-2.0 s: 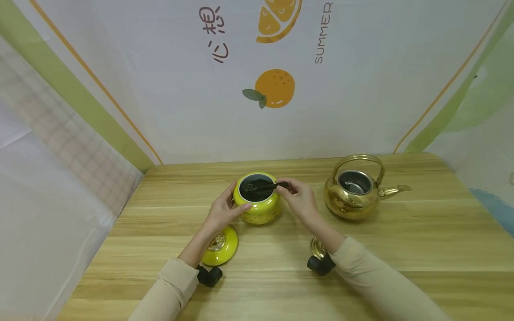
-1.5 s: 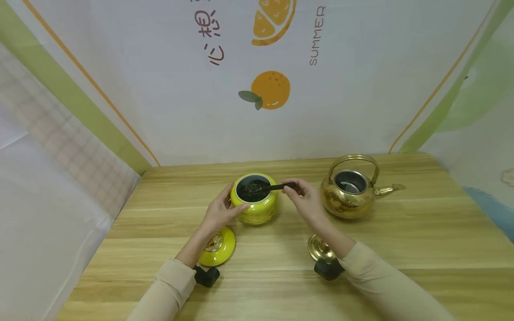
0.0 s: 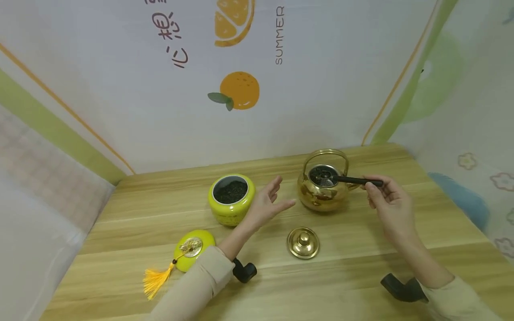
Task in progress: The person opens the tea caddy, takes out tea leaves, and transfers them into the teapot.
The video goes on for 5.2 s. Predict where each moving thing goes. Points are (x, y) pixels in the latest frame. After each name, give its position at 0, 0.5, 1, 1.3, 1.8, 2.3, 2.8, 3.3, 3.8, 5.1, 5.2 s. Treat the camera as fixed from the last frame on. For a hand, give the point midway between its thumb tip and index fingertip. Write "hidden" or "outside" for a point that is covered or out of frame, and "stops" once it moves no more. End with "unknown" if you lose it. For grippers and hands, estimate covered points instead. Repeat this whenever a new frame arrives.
dark wooden tea scoop: (351, 180) (347, 181) (345, 182) (342, 183) (347, 181) (410, 188) (407, 203) (396, 211) (386, 211) stops
left hand: (283, 188) (303, 182) (309, 179) stops
right hand: (362, 181) (358, 183) (351, 185) (346, 187) (354, 189) (425, 193) (414, 206) (405, 221) (400, 227) (301, 239) (300, 239)

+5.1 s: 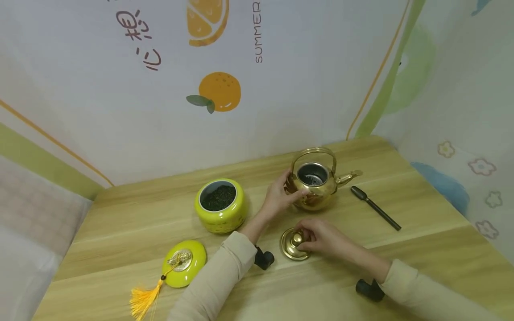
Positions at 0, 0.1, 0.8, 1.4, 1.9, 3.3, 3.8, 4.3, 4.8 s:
gold teapot lid: (296, 243) (296, 243) (321, 202) (313, 174) stops
left hand: (297, 177) (297, 178) (296, 179) (295, 179) (295, 179) (291, 179) (270, 226) (194, 246) (170, 253)
right hand: (293, 241) (292, 242) (319, 201) (313, 168) (311, 168) (312, 170) (282, 186) (243, 192) (226, 196)

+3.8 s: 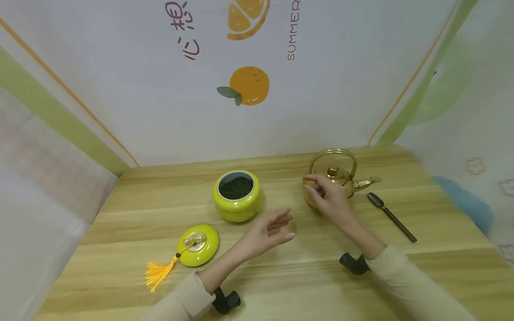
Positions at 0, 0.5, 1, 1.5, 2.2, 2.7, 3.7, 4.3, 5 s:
yellow tea caddy lid with tassel: (198, 245) (198, 245) (197, 243) (198, 244) (198, 242) (202, 220) (235, 181) (236, 183) (237, 184)
left hand: (287, 220) (213, 231) (189, 235) (194, 239) (195, 239) (193, 214) (229, 174) (234, 177) (235, 178)
right hand: (302, 183) (262, 185) (245, 187) stops

